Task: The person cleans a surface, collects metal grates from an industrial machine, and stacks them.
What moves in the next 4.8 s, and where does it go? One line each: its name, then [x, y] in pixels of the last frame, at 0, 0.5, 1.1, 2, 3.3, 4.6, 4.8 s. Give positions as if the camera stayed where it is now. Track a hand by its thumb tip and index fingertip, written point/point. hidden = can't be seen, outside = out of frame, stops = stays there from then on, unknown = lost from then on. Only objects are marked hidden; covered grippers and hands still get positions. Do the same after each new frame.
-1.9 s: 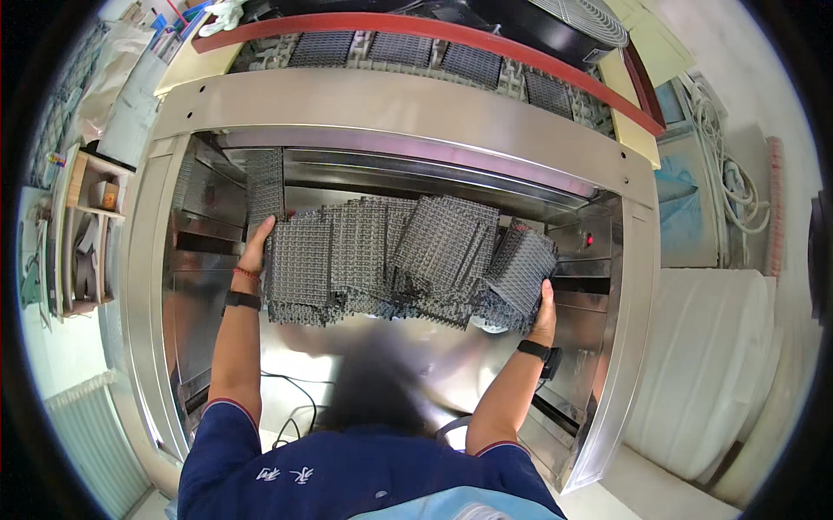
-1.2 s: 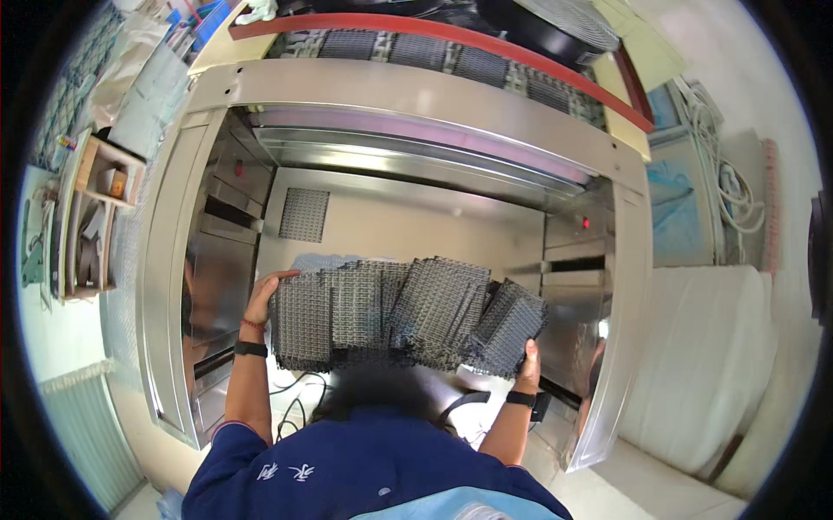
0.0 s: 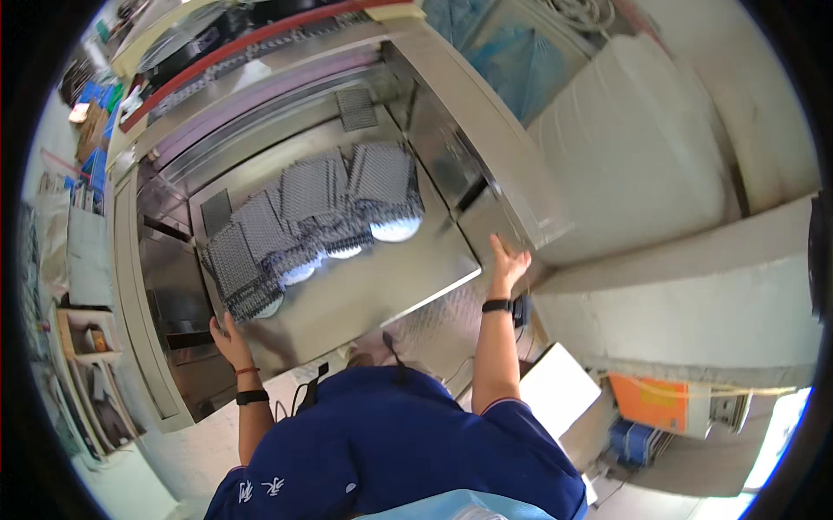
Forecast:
left hand: [226, 319]/[214, 319] [327, 344]/[309, 322] [317, 359]/[320, 330] unknown
right hand: [493, 245]/[510, 240] [484, 328]/[480, 330] [392, 417]/[390, 417] [367, 447]/[365, 452] [395, 461]/[397, 462] [174, 343]/[181, 344] [168, 305]/[174, 306]

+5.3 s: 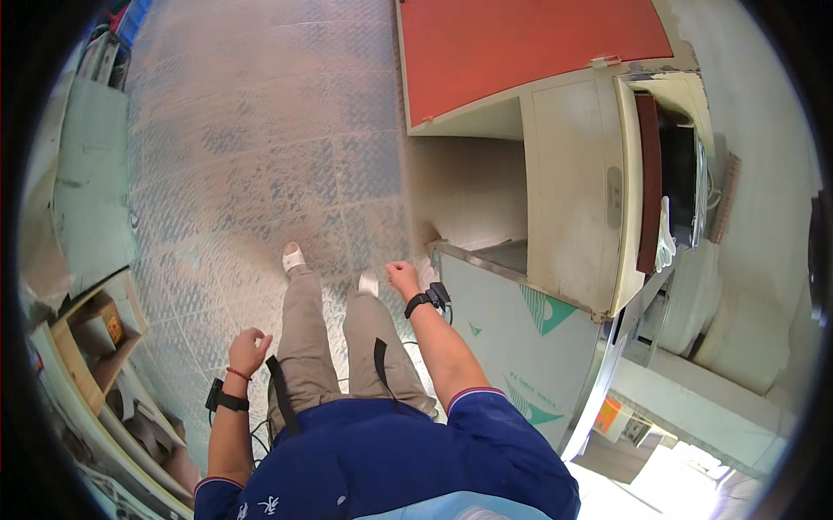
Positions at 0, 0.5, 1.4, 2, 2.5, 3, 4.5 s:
left hand: [271, 342]/[263, 343] [292, 342]/[287, 342] [145, 185]/[148, 192] [142, 219]/[144, 226] [74, 162]/[78, 162] [147, 41]/[145, 50] unknown
right hand: [388, 269]/[389, 271] [371, 296]/[375, 300] [349, 164]/[354, 166] outside unknown

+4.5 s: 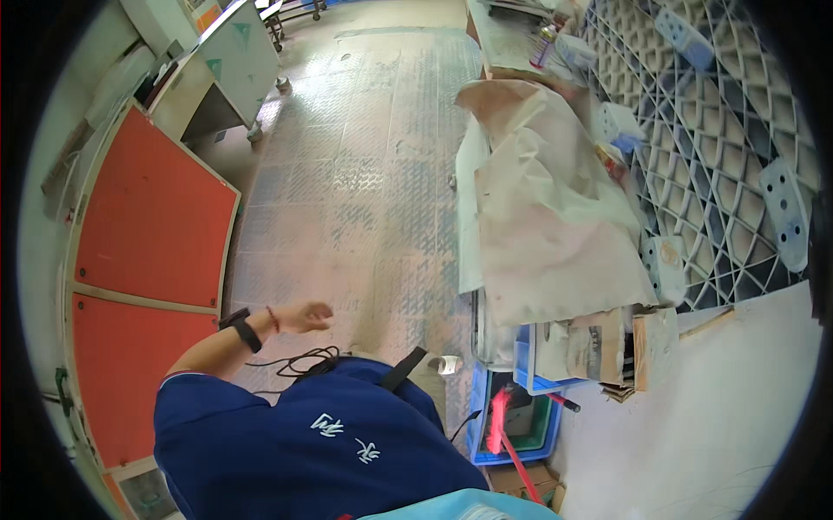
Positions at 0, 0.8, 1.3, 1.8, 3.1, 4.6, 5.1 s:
red broom: [515, 461] [424, 288] [325, 195] [313, 138] [256, 139] [336, 93] [352, 135]
left hand: [330, 331]/[332, 322] [273, 295]/[273, 292] [317, 178]/[327, 181] [310, 125]/[316, 130] [133, 108]/[119, 109] [246, 109]/[243, 107] [283, 167]/[280, 170]
right hand: outside [469, 288]/[468, 291] [294, 184]/[289, 177] [306, 97]/[303, 113] [255, 127]/[258, 130] [322, 106]/[322, 109] [311, 168]/[318, 169]

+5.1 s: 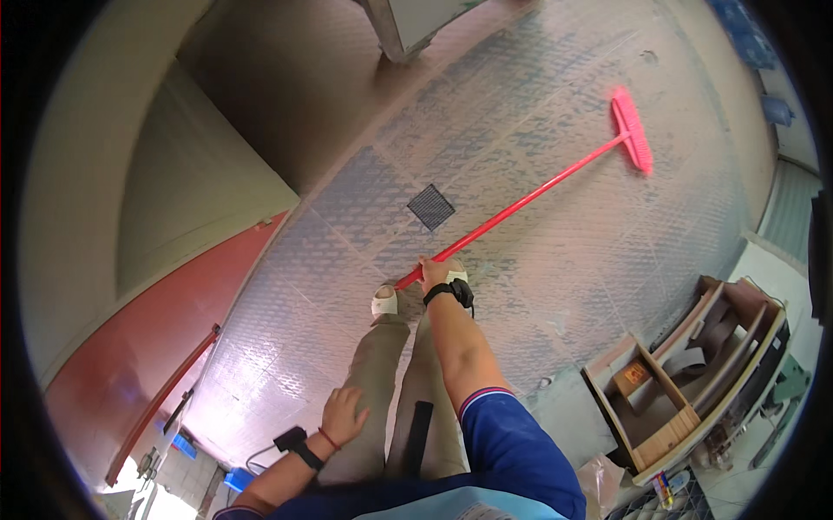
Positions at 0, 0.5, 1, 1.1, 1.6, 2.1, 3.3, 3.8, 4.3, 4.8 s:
red broom: [521, 204] [502, 174] [501, 169] [491, 166] [617, 205] hidden hidden outside outside outside
square metal grate: [431, 208] [431, 208] [431, 210] [418, 211] [472, 257] [471, 476] outside outside outside outside
left hand: [370, 415]/[363, 398] [367, 422]/[361, 405] [366, 420]/[361, 405] [362, 421]/[357, 406] [365, 380]/[357, 367] [425, 405]/[434, 384] outside outside outside outside
right hand: [419, 260]/[430, 259] [449, 231]/[465, 213] [440, 217]/[459, 216] [429, 223]/[446, 220] [458, 288]/[466, 296] [453, 469]/[464, 474] outside outside outside outside

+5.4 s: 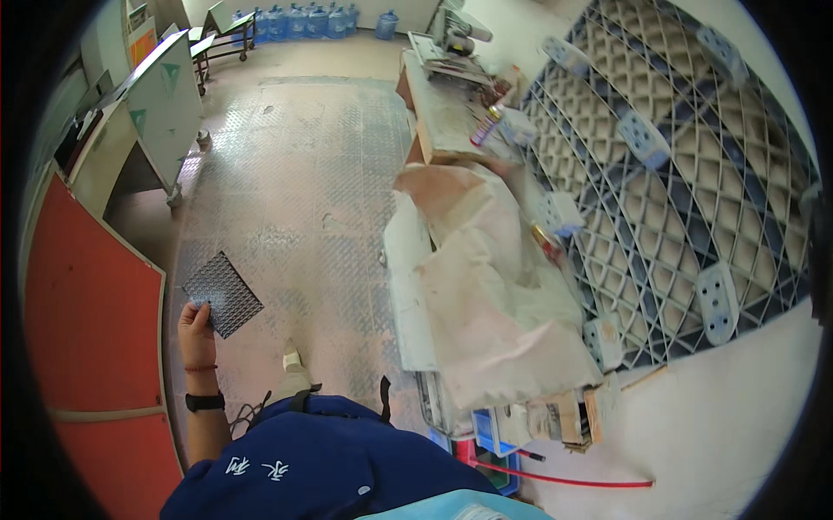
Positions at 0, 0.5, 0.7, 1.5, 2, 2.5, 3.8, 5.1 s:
square metal grate: [223, 295] [232, 201] [248, 174] [232, 58] [245, 32] [247, 16] [175, 28] [132, 64]
left hand: [205, 309]/[202, 307] [214, 213]/[214, 209] [227, 176]/[232, 172] [228, 61]/[230, 63] [240, 25]/[241, 28] [245, 12]/[244, 15] [179, 26]/[180, 28] [139, 58]/[140, 59]
right hand: [421, 461]/[423, 458] [312, 228]/[301, 242] [272, 176]/[262, 186] [245, 51]/[244, 58] [254, 31]/[256, 34] [248, 12]/[247, 13] [183, 28]/[183, 30] [110, 95]/[109, 96]

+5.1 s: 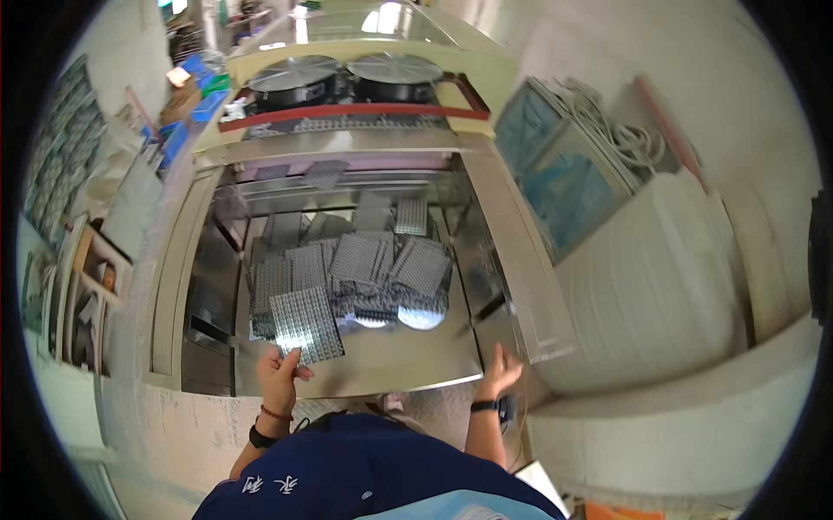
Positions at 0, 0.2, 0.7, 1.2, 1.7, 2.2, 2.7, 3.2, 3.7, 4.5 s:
square metal grate: [307, 325] [324, 337] [319, 324] [303, 329] [305, 340] [300, 339] [306, 336] [305, 333] stops
left hand: [297, 355]/[296, 358] [319, 367]/[321, 367] [312, 354]/[315, 356] [295, 356]/[296, 359] [294, 365]/[297, 368] [291, 364]/[296, 365] [298, 360]/[302, 360] stops
right hand: [498, 353]/[505, 355] [498, 361]/[505, 370] [498, 356]/[508, 371] [501, 358]/[510, 360] [501, 359]/[511, 360] [504, 358]/[513, 361] [502, 358]/[512, 371] [503, 359]/[513, 363] [503, 359]/[512, 364] [503, 357]/[510, 369]

